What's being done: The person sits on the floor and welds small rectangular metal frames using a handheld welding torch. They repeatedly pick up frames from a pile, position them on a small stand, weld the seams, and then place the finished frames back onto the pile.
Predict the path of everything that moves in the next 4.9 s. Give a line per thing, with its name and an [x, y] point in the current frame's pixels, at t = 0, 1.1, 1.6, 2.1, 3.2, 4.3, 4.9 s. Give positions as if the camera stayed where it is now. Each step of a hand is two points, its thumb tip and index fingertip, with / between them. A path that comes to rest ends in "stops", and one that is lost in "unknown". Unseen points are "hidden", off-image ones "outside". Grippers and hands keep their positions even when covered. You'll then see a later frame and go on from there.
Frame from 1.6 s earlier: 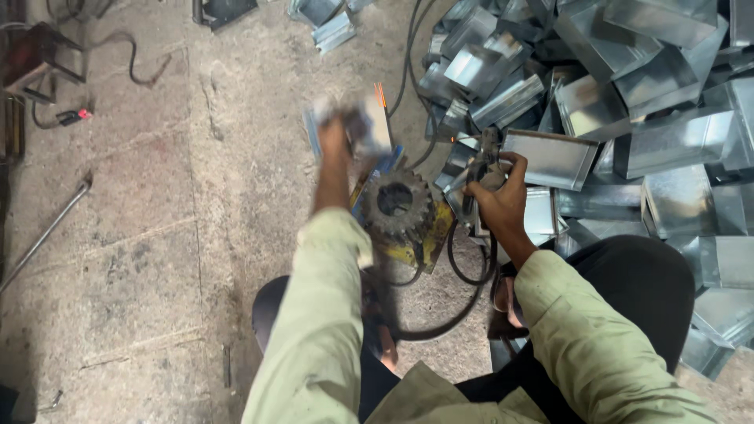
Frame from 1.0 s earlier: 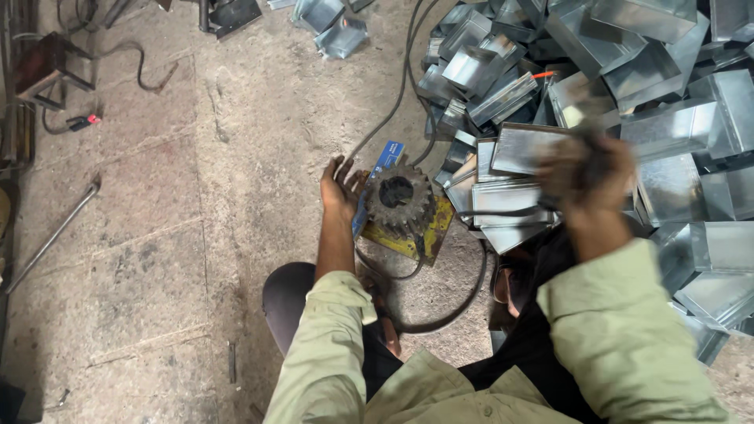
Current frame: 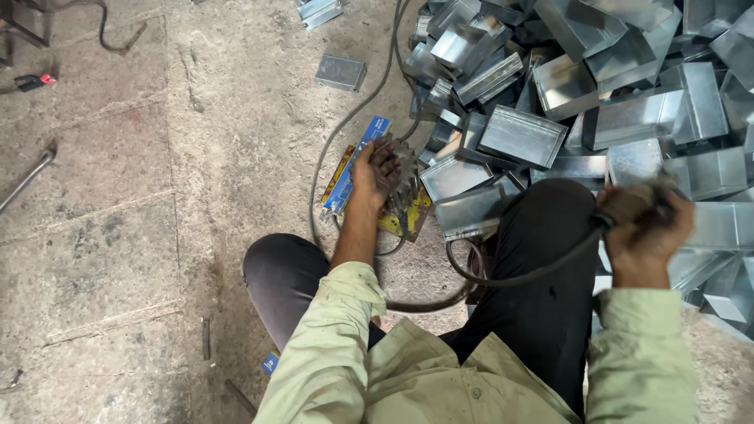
welding torch (electrode holder): [636, 206] [588, 190] [588, 190] [588, 190] [567, 216] [427, 113] [410, 127]
rectangular sheet-metal frame: [474, 210] [474, 210] [474, 210] hidden [421, 156] [278, 55] [234, 8]
heavy steel gear: [392, 168] [378, 157] stops
left hand: [368, 142]/[383, 139] [387, 157]/[401, 153] [451, 228]/[441, 224] [442, 221]/[439, 206] [419, 186]/[420, 180] [355, 159]/[359, 133] [355, 162]/[360, 137]
right hand: [681, 194]/[659, 180] [470, 262]/[474, 236] [422, 197]/[421, 190] [418, 207]/[414, 208] [574, 246]/[557, 241] [467, 116]/[440, 109] [403, 157]/[426, 118]

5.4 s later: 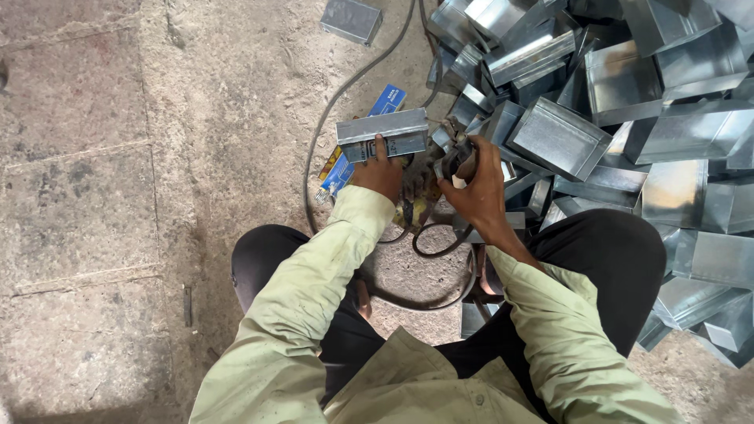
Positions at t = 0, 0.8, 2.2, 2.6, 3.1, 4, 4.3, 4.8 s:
welding torch (electrode holder): [457, 159] [457, 159] [486, 143] [498, 144] [438, 159] [340, 170] stops
left hand: [390, 174]/[391, 161] [393, 177]/[390, 171] [407, 173]/[396, 155] [395, 161]/[385, 131] [400, 165]/[371, 134] [417, 174]/[396, 152] [417, 174]/[398, 153] [417, 173]/[401, 155]
right hand: [440, 178]/[470, 135] [441, 177]/[469, 137] [456, 163]/[496, 128] [493, 142]/[505, 129] [449, 145]/[433, 147] [352, 194]/[350, 146] [352, 188]/[348, 150] [348, 194]/[351, 146]

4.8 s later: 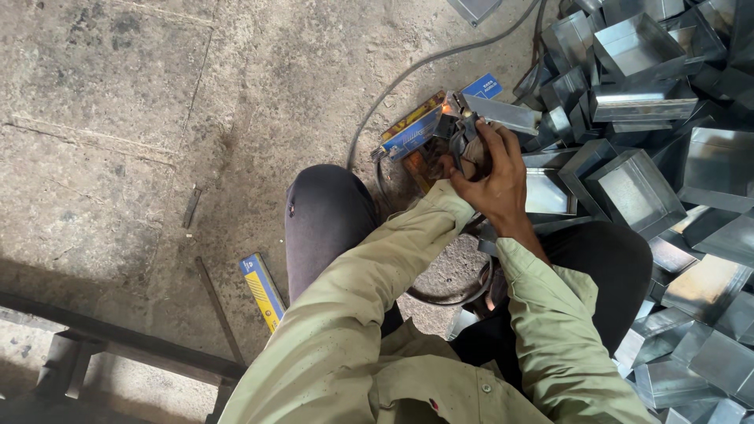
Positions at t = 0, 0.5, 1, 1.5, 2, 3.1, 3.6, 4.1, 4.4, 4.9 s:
welding torch (electrode holder): [468, 141] [472, 137] [492, 131] [626, 153] [623, 159] [554, 161] [553, 164] [558, 161] [554, 165] [565, 165]
rectangular sheet-metal frame: [497, 117] [501, 116] [511, 119] [495, 123] [471, 113] [520, 122] stops
left hand: [492, 175]/[482, 151] [488, 176]/[481, 156] [487, 175]/[482, 157] [481, 116]/[481, 113] [466, 141]/[471, 133] [500, 41]/[506, 29] [490, 28]/[495, 17] [493, 33]/[499, 23] [491, 34]/[498, 25] [490, 15]/[494, 3]
right hand: [448, 168]/[481, 122] [456, 166]/[483, 119] [472, 160]/[510, 118] [589, 164]/[651, 146] [588, 175]/[647, 157] [522, 176]/[570, 150] [523, 176]/[576, 153] [530, 172]/[566, 153] [522, 179]/[568, 153] [529, 177]/[587, 156]

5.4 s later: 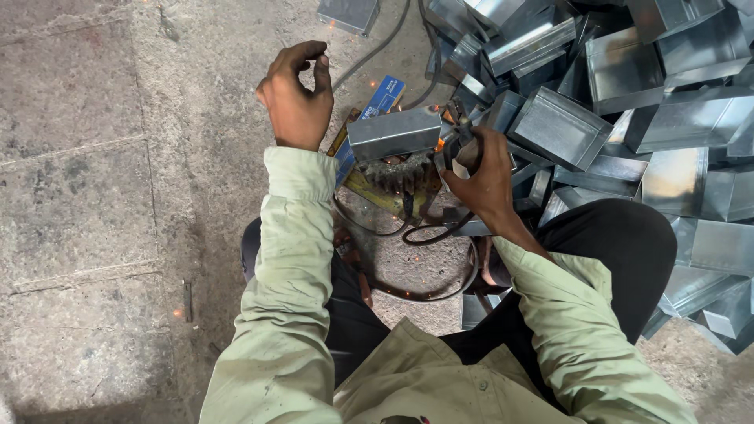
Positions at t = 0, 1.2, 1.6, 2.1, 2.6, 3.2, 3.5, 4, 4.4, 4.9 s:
welding torch (electrode holder): [463, 144] [481, 143] [482, 143] [469, 151] [469, 150] [458, 154] [458, 153] [465, 157] [496, 147] [521, 144]
rectangular sheet-metal frame: [395, 134] [409, 131] [393, 102] [390, 120] [381, 111] [389, 120] [389, 120] [389, 121] [393, 121] [368, 125]
left hand: [322, 59]/[320, 48] [411, 156]/[404, 99] [400, 110]/[386, 93] [385, 118]/[381, 126] [383, 117]/[385, 121] [380, 119]/[383, 122] [382, 119]/[385, 122] [385, 123]/[386, 125] [384, 125]/[386, 127] [360, 91]/[361, 96]
right hand: [444, 168]/[471, 134] [457, 168]/[493, 127] [454, 169]/[493, 128] [447, 176]/[480, 139] [452, 171]/[471, 142] [445, 178]/[471, 142] [449, 178]/[471, 145] [452, 173]/[471, 142] [471, 170]/[516, 135] [499, 164]/[544, 141]

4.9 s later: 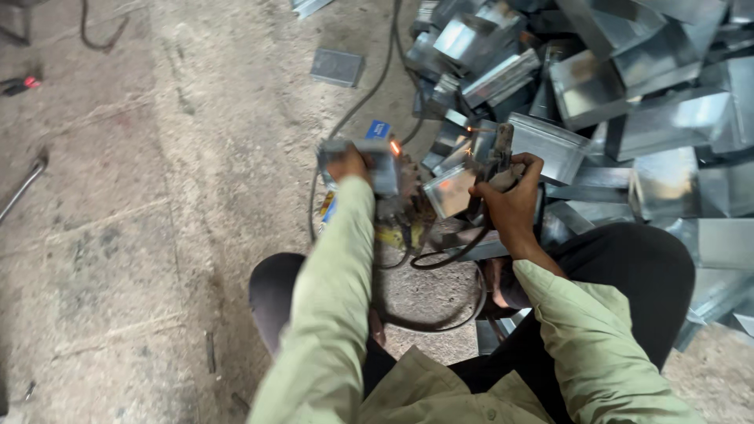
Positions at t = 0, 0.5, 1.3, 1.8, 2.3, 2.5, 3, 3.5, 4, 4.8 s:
welding torch (electrode holder): [495, 165] [540, 170] [506, 169] [441, 180] [442, 185] [442, 178] [441, 181] [454, 177] [444, 175] [443, 183]
rectangular sheet-metal frame: [451, 192] [474, 192] [411, 179] [392, 178] [385, 176] stops
left hand: [351, 136]/[353, 140] [462, 169]/[458, 156] [398, 203]/[395, 164] [383, 194]/[379, 154] [344, 139]/[344, 125] stops
right hand: [478, 186]/[516, 160] [551, 164]/[554, 159] [505, 164]/[525, 153] [429, 205]/[452, 164] [428, 201]/[449, 165] [428, 199]/[453, 163] [429, 203]/[450, 164] [444, 186]/[465, 163] [435, 197]/[449, 166] [430, 203]/[448, 167]

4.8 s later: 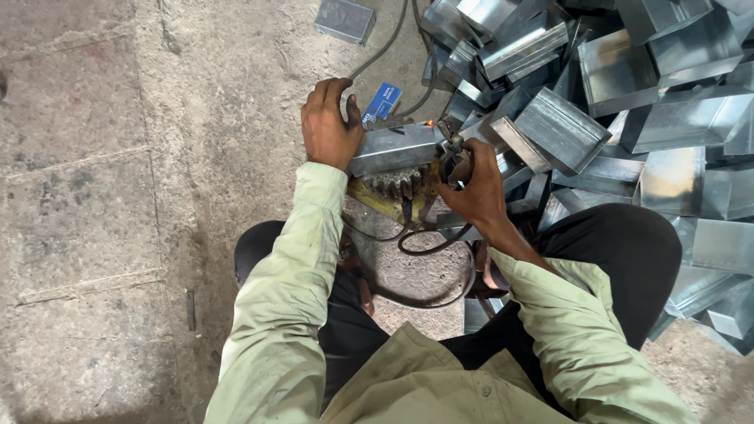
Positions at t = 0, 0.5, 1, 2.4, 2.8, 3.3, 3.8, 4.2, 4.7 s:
welding torch (electrode holder): [455, 159] [460, 153] [456, 155] [484, 141] [465, 148] [448, 159] [449, 159] [450, 156] [464, 154]
rectangular sheet-metal frame: [394, 148] [394, 148] [394, 148] [406, 142] [380, 120] [380, 126] [376, 126] [380, 129] [384, 133]
left hand: [349, 98]/[348, 81] [348, 99]/[347, 81] [350, 102]/[348, 82] [393, 156]/[388, 126] [376, 124]/[368, 119] [378, 126]/[377, 127] stops
right hand: [438, 179]/[462, 143] [442, 177]/[471, 141] [440, 179]/[470, 141] [463, 162]/[503, 132] [444, 174]/[478, 135] [437, 183]/[459, 142] [436, 173]/[456, 142] [438, 182]/[458, 145] [444, 176]/[481, 137]

